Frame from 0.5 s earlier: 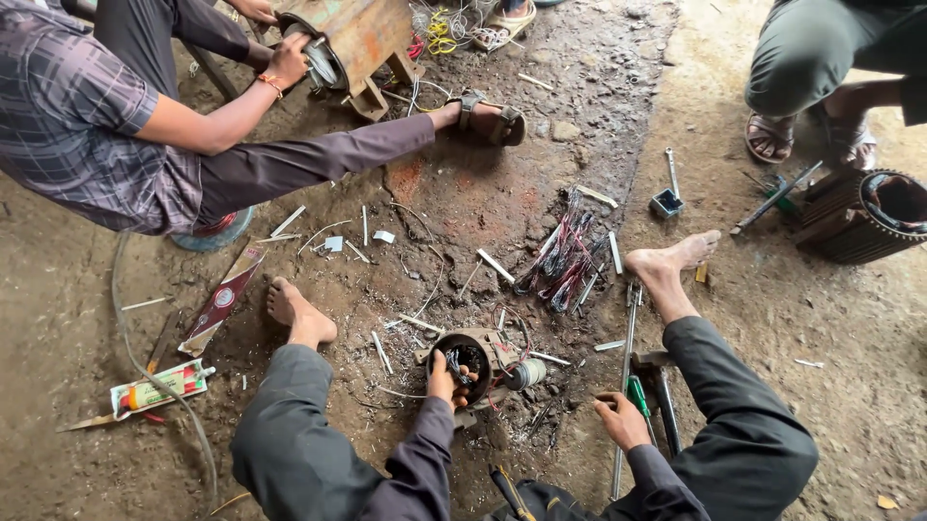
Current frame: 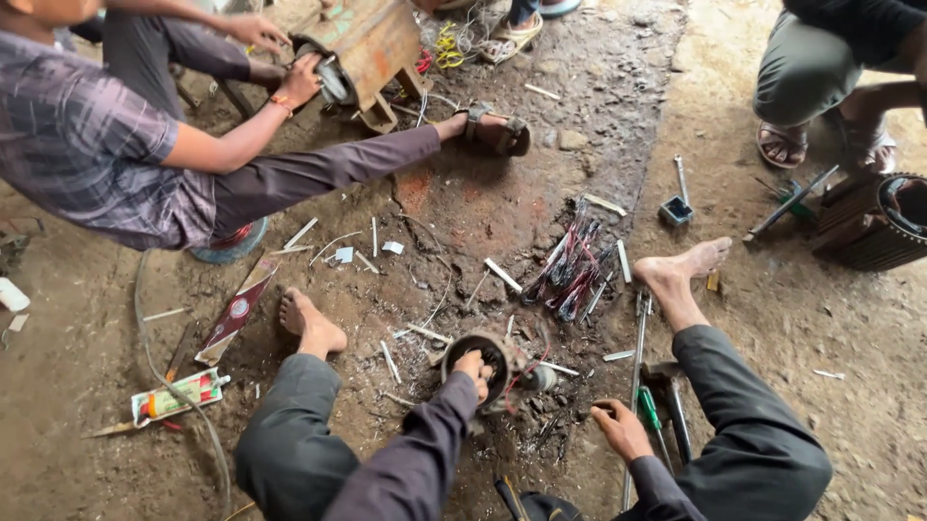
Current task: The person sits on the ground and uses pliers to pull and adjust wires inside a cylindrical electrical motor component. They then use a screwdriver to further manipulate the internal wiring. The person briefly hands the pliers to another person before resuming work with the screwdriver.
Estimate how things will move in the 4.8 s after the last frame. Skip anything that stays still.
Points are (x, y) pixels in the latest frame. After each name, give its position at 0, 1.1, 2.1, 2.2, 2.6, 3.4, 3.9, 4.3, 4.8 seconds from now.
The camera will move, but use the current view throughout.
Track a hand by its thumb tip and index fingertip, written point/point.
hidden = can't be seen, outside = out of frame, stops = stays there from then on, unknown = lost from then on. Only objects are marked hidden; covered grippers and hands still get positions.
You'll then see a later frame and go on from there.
finned electric motor housing with white capacitor: (490, 373) (528, 413) (500, 348) (500, 348) (500, 348) (493, 341) (485, 350) stops
long steel rod: (636, 384) (636, 384) (636, 384) (636, 384) (636, 384) (636, 384) (668, 357) (680, 374) (609, 369)
left hand: (476, 348)/(481, 359) (520, 396)/(517, 406) unknown
right hand: (592, 404)/(593, 399) (635, 439)/(634, 428) (633, 433)/(639, 429) (628, 430)/(625, 426) (564, 408)/(555, 407) (532, 337)/(528, 337) (639, 407)/(681, 414) (658, 413)/(681, 418) (687, 431)/(692, 448)

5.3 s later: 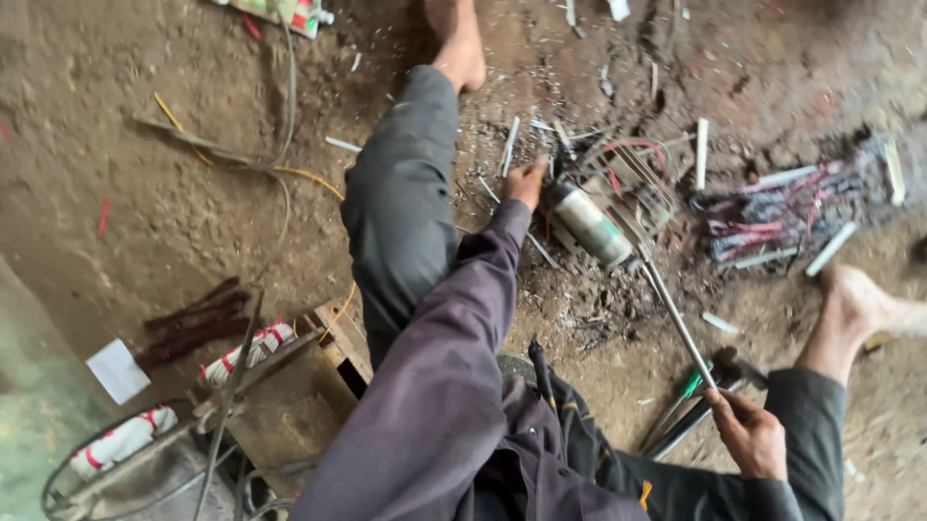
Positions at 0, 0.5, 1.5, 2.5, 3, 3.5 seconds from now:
finned electric motor housing with white capacitor: (610, 205) (605, 207) (606, 203) (619, 222) (626, 227) (653, 189)
long steel rod: (675, 320) (702, 325) (683, 301) (653, 285) (689, 289) (727, 293)
left hand: (547, 159)/(543, 166) (561, 179)/(556, 179) (555, 172)/(552, 176) (737, 322)/(754, 302) (698, 287)/(691, 287) (698, 247)/(712, 235)
right hand: (712, 399)/(716, 396) (740, 371)/(750, 378) (696, 288)/(694, 299) (873, 255)/(869, 255) (793, 303)/(799, 297) (752, 326)/(757, 319)

